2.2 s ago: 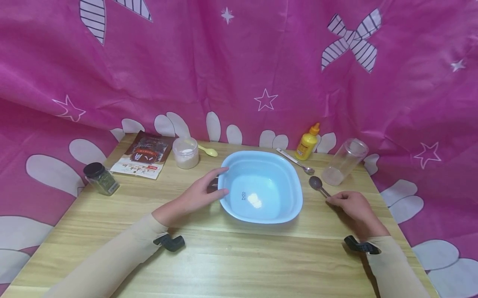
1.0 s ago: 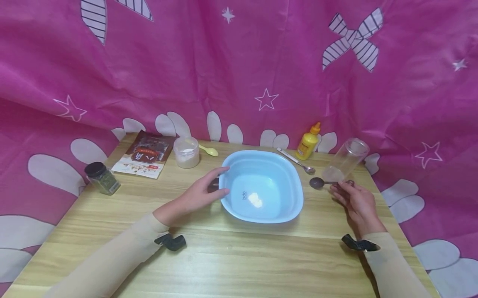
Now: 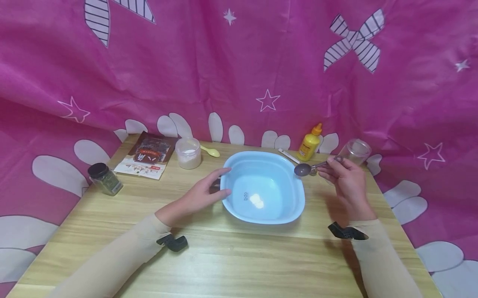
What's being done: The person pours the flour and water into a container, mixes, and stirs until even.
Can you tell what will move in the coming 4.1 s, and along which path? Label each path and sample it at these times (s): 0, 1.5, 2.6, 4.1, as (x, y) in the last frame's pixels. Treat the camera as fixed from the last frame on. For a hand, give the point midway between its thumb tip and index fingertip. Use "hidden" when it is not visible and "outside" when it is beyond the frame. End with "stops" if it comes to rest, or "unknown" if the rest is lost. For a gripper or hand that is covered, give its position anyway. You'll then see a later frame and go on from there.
dark gray measuring spoon: (313, 166) (277, 176) (275, 179) (269, 184)
right hand: (325, 160) (278, 169) (271, 172) (265, 177)

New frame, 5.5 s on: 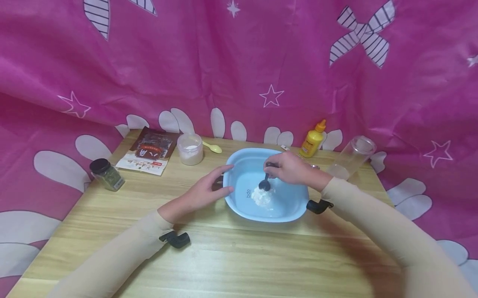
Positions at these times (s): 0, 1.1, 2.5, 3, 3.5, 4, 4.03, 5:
dark gray measuring spoon: (266, 179) (263, 191) (256, 187) (256, 197) (267, 190) (269, 185) (267, 188) (258, 197)
right hand: (260, 175) (256, 182) (251, 179) (250, 185) (258, 177) (260, 173) (258, 175) (252, 181)

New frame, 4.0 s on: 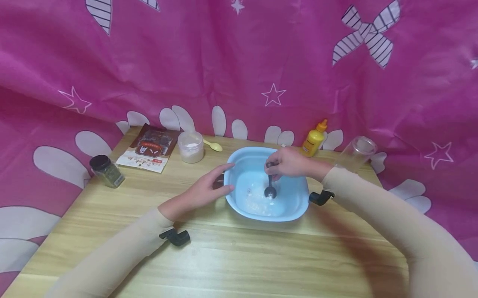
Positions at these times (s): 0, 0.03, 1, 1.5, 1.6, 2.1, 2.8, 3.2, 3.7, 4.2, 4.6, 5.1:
dark gray measuring spoon: (270, 185) (268, 187) (258, 196) (263, 192) (254, 191) (257, 194) (249, 183) (259, 184) (263, 169) (258, 178) (271, 184) (272, 168)
right hand: (261, 172) (259, 174) (253, 180) (254, 176) (251, 175) (252, 177) (245, 171) (251, 169) (257, 160) (253, 166) (261, 169) (265, 157)

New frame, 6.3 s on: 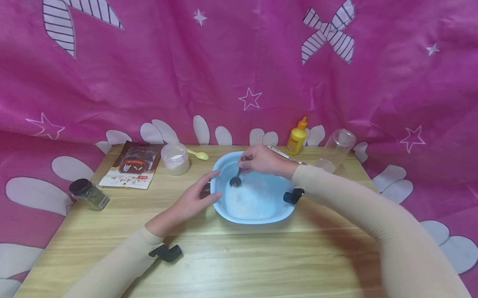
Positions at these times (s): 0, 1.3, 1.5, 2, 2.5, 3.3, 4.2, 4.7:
dark gray measuring spoon: (238, 175) (234, 186) (240, 186) (240, 175) (237, 189) (253, 189) (251, 192) (247, 201)
right hand: (234, 168) (231, 176) (234, 176) (235, 165) (234, 178) (244, 174) (243, 177) (238, 184)

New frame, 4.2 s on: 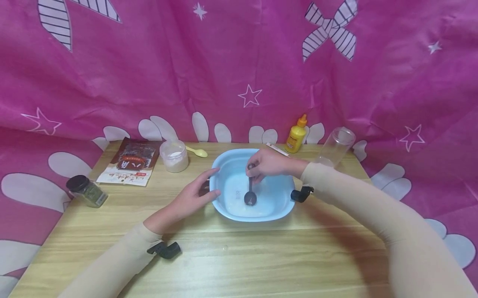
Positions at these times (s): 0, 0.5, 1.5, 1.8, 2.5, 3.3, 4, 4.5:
dark gray measuring spoon: (250, 190) (246, 199) (244, 172) (235, 181) (244, 183) (240, 180) (245, 178) (242, 175)
right hand: (242, 175) (237, 182) (237, 161) (232, 169) (238, 171) (237, 166) stops

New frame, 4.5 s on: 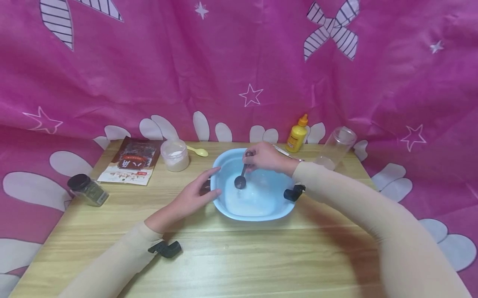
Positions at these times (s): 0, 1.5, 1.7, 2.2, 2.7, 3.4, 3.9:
dark gray measuring spoon: (243, 175) (253, 182) (244, 170) (250, 183) (257, 193) (258, 192) (255, 195)
right hand: (239, 162) (243, 168) (237, 161) (240, 170) (247, 177) stops

